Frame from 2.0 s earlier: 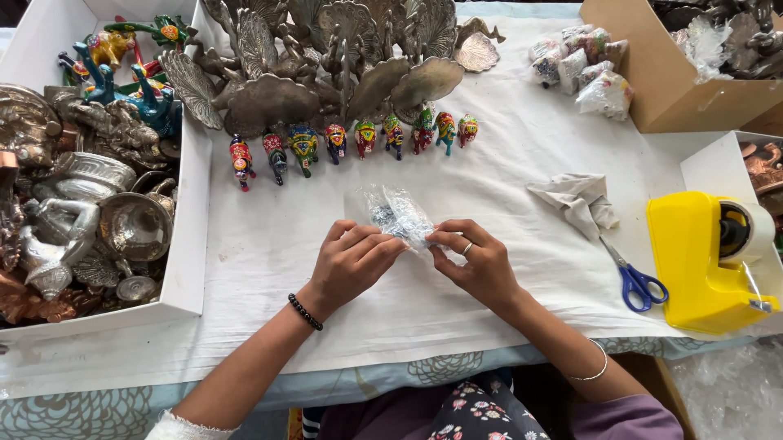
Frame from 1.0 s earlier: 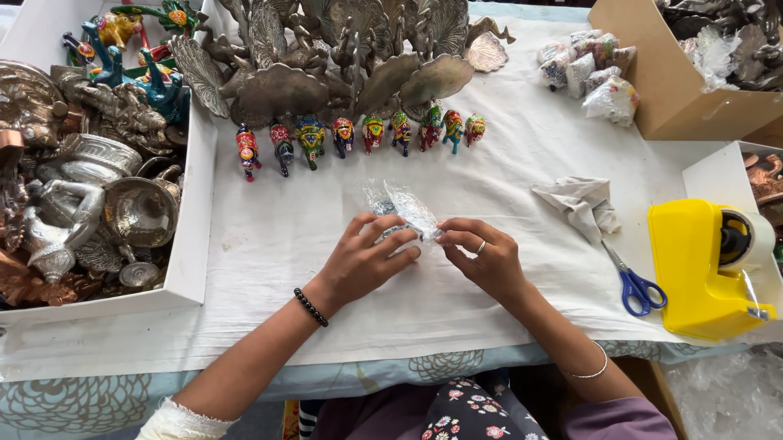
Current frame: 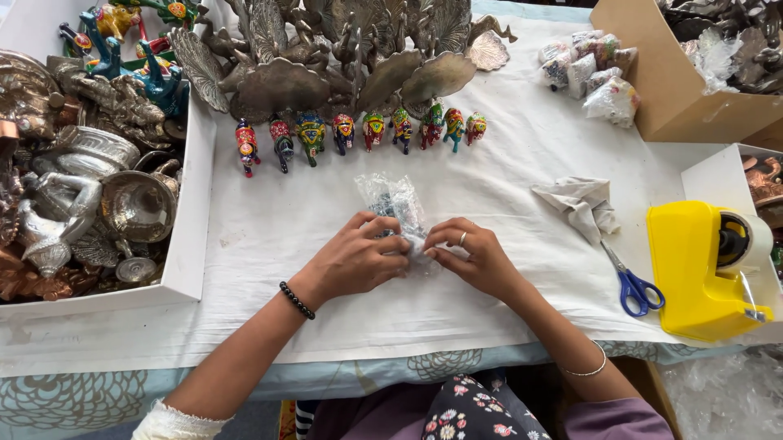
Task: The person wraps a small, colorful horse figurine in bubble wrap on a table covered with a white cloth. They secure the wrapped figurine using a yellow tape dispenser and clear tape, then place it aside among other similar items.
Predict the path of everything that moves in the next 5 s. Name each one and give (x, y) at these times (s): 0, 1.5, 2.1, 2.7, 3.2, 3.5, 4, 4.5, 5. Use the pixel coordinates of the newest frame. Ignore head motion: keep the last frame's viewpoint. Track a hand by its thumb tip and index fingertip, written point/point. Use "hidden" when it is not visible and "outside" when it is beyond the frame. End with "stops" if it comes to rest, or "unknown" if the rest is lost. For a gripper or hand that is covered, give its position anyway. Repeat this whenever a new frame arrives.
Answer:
left hand: (402, 274)/(402, 267) (410, 274)/(413, 269) (394, 272)/(404, 266) (409, 263)/(417, 254) (408, 264)/(418, 254) (407, 262)/(415, 255) (405, 262)/(417, 257) (403, 258)/(417, 249) (410, 274)/(410, 257)
right hand: (429, 258)/(427, 247) (431, 259)/(426, 245) (455, 259)/(437, 260) (450, 258)/(433, 252) (448, 258)/(436, 249) (454, 263)/(441, 255) (446, 259)/(439, 252) (438, 264)/(434, 255) (443, 273)/(437, 268)

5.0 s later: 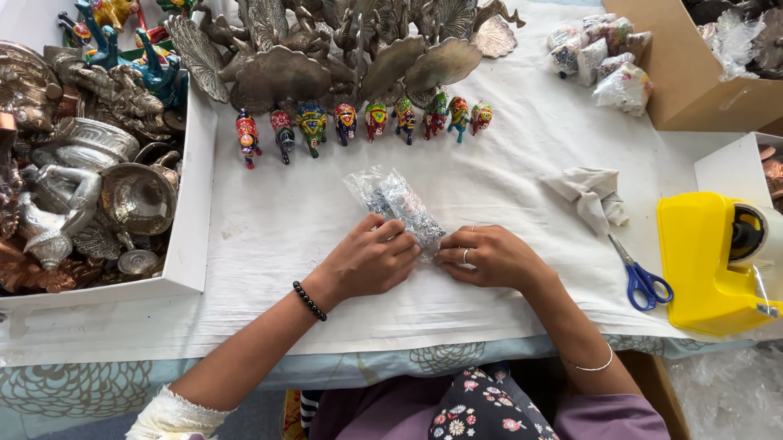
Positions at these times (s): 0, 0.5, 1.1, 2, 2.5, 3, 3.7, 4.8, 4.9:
left hand: (413, 268)/(412, 251) (419, 258)/(423, 241) (423, 260)/(429, 243) (420, 260)/(427, 248) stops
right hand: (446, 267)/(440, 262) (441, 259)/(434, 251) outside outside outside (777, 298)/outside (764, 294)/outside (777, 301)/outside (779, 304)/outside

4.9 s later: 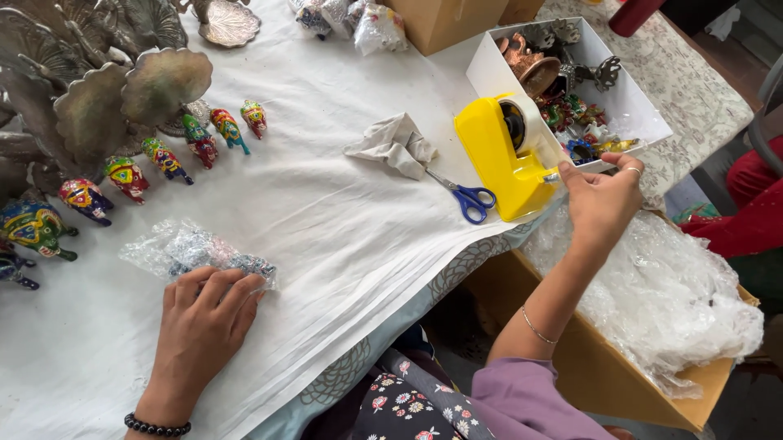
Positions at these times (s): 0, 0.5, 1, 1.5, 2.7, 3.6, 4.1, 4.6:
bubble-wrapped horse figurine: (198, 253) (198, 253) (199, 253) (200, 252) (197, 251) (172, 263) (165, 268) (173, 261)
piece of clear tape: hidden (543, 159) (549, 160) (558, 164) hidden (233, 279) (236, 279) (237, 260)
left hand: (256, 300)/(258, 281) (256, 299)/(259, 280) (257, 300)/(259, 279) (258, 300)/(260, 279) (254, 294)/(257, 276) (234, 291)/(232, 282) (234, 293)/(209, 262) (232, 300)/(246, 278)
right hand: (561, 162)/(606, 158) (556, 174)/(588, 169) (557, 179)/(587, 155) (566, 178)/(614, 150) (572, 191)/(619, 173) (260, 299)/(224, 292) (248, 277)/(208, 244) (250, 266)/(193, 229)

